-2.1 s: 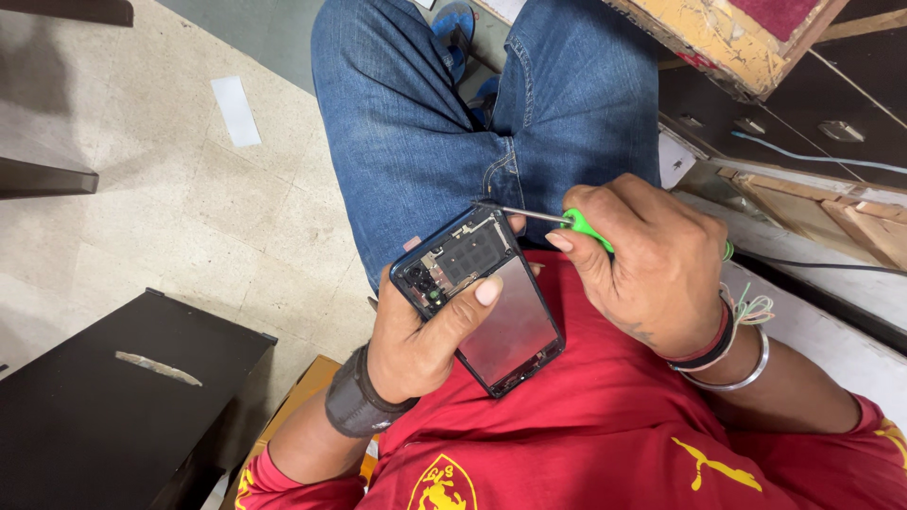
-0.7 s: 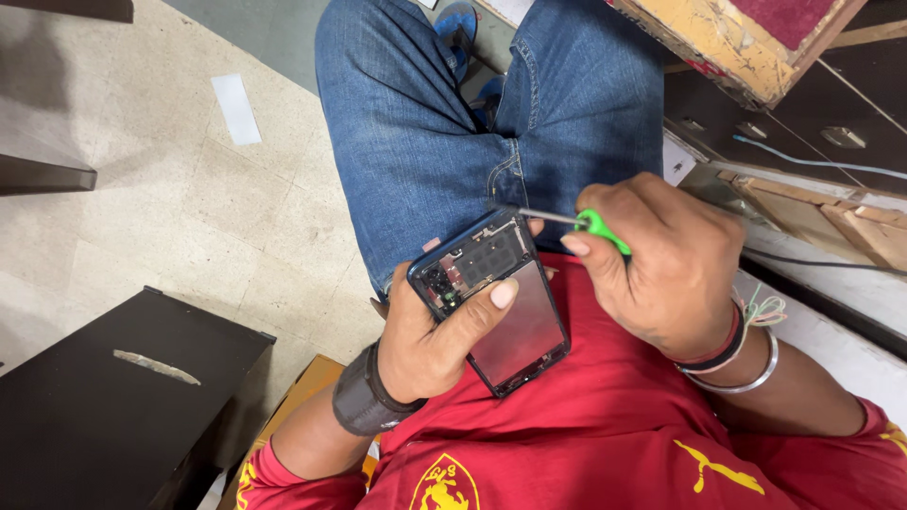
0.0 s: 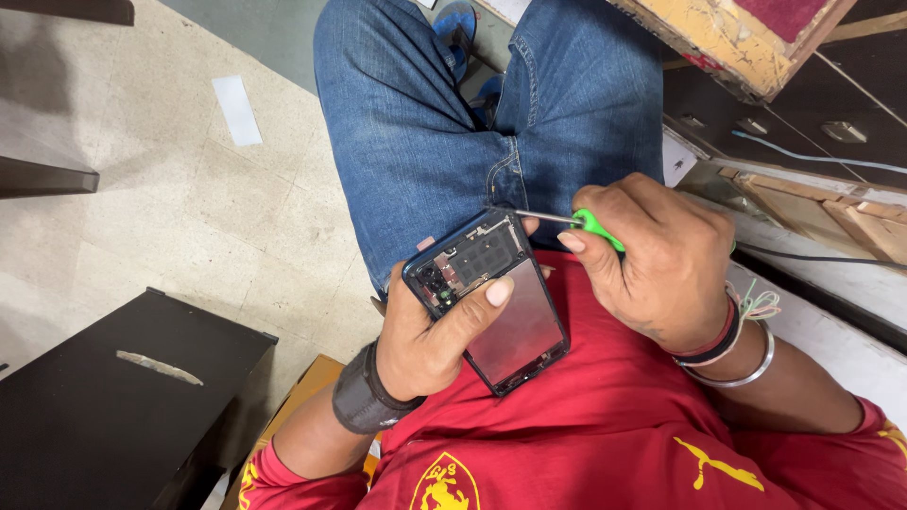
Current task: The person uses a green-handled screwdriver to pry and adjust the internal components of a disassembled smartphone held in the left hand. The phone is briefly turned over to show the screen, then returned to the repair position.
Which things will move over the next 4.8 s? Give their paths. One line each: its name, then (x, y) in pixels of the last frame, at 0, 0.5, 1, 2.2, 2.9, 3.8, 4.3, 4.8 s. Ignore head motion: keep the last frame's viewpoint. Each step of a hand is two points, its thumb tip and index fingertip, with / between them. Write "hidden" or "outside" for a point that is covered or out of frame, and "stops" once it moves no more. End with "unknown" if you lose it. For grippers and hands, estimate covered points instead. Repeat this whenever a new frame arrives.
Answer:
disassembled smartphone: (486, 300) (485, 295) (485, 291) (502, 319) (491, 300) (417, 242) (395, 266) (408, 283)
green-handled screwdriver-like tool: (602, 229) (604, 234) (603, 239) (609, 219) (599, 296) (521, 345) (631, 294) (633, 287)
left hand: (504, 284)/(524, 236) (500, 280)/(517, 234) (500, 277)/(523, 234) (517, 304)/(542, 260) (490, 273)/(509, 219) (395, 252)/(420, 137) (299, 278)/(442, 159) (319, 296)/(463, 162)
right hand: (555, 227)/(580, 206) (557, 232)/(582, 208) (559, 236)/(581, 217) (565, 215)/(578, 202) (557, 330)/(562, 293) (494, 349)/(473, 310) (569, 300)/(571, 265) (569, 286)/(570, 257)

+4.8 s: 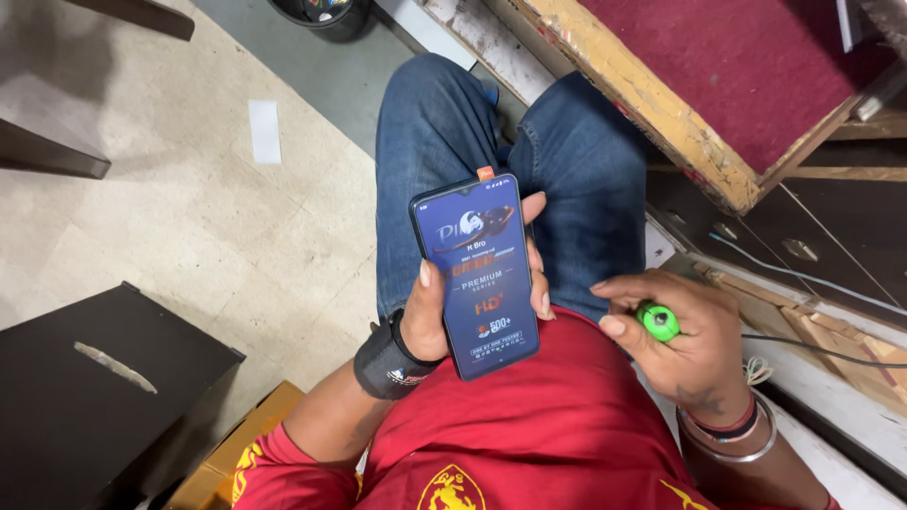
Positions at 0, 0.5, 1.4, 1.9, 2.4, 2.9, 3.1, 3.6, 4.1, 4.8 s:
disassembled smartphone: (476, 276) (482, 269) (520, 240) (523, 270) (527, 289) (536, 298) stops
green-handled screwdriver-like tool: (656, 320) (658, 312) (582, 326) (625, 308) (648, 264) (650, 255) stops
left hand: (411, 265)/(533, 188) (425, 261)/(538, 191) (535, 255)/(513, 191) (538, 261)/(554, 221) (548, 283)/(558, 266) (556, 291)/(567, 264) (557, 294)/(565, 265) (554, 293)/(564, 262) stops
right hand: (599, 313)/(603, 287) (601, 308)/(608, 282) (537, 315)/(554, 270) (576, 324)/(586, 284) (617, 254)/(629, 245) (615, 243)/(634, 234) (613, 245)/(632, 236) stops

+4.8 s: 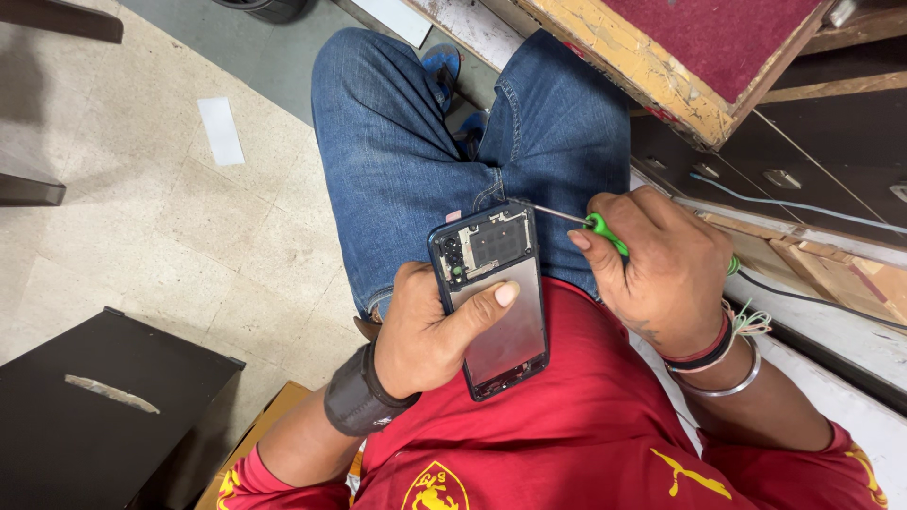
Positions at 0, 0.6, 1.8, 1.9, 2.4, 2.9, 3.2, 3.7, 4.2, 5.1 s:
disassembled smartphone: (490, 300) (489, 304) (486, 321) (486, 320) (487, 322) (501, 336) (504, 325) (482, 309) stops
green-handled screwdriver-like tool: (611, 232) (616, 232) (647, 228) (647, 228) (648, 227) (658, 215) (651, 216) (624, 256) (619, 251) (615, 249)
left hand: (509, 293)/(516, 251) (509, 296)/(514, 270) (501, 317)/(514, 288) (500, 317)/(513, 287) (503, 318)/(512, 293) (520, 346)/(526, 322) (517, 330)/(528, 307) (496, 303)/(510, 285) (499, 304)/(508, 285) (500, 303)/(510, 278)
right hand: (565, 228)/(593, 208) (565, 230)/(595, 213) (573, 243)/(612, 212) (574, 242)/(612, 209) (575, 245)/(613, 211) (580, 219)/(616, 197) (614, 207)/(640, 209) (579, 260)/(609, 239) (575, 251)/(603, 228) (570, 247)/(596, 230)

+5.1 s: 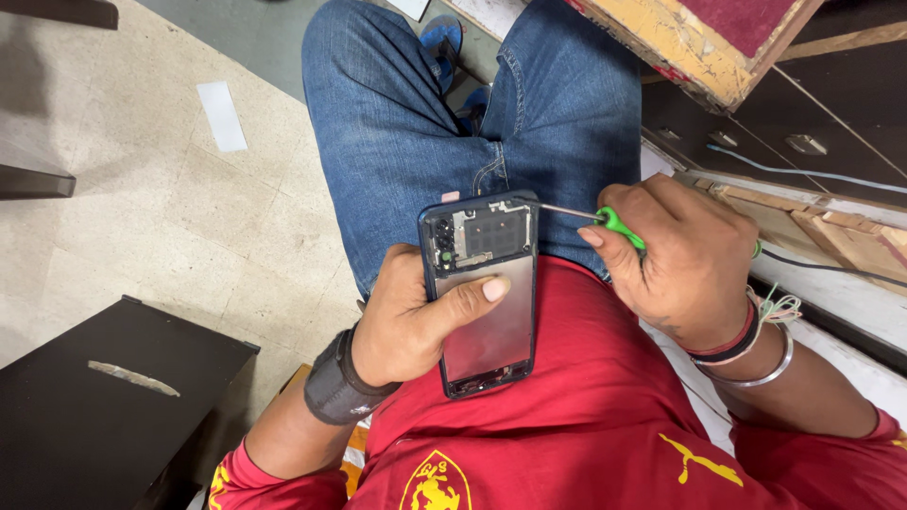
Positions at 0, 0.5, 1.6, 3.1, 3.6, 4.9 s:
disassembled smartphone: (480, 293) (466, 271) (502, 270) (498, 279) stops
green-handled screwdriver-like tool: (625, 225) (605, 257) (613, 247) (607, 261) stops
left hand: (498, 289)/(510, 261) (484, 267)/(496, 247) (518, 271)/(528, 238) (509, 295)/(505, 221) (511, 295)/(501, 230) (520, 294)/(519, 235)
right hand: (575, 226)/(604, 205) (558, 263)/(585, 239) (570, 243)/(592, 231) (563, 262)/(587, 244) (561, 260)/(585, 239) (560, 260)/(581, 239)

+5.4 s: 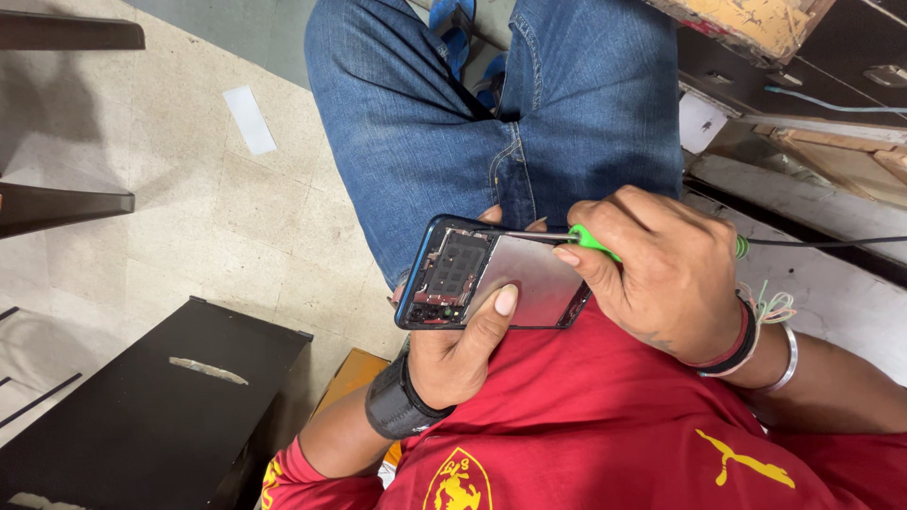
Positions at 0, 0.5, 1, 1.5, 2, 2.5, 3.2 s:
green-handled screwdriver-like tool: (599, 241) (600, 239) (625, 229) (614, 239) (611, 237) (606, 237) (602, 221)
left hand: (510, 287)/(509, 233) (513, 290)/(511, 232) (506, 293)/(499, 232) (497, 288)/(485, 218) (500, 285)/(484, 213) (503, 284)/(492, 219) (507, 296)/(508, 242)
right hand: (551, 251)/(577, 220) (549, 252)/(575, 220) (573, 234)/(599, 208) (563, 250)/(593, 226) (561, 246)/(588, 222) (559, 244)/(582, 220) (542, 243)/(573, 205)

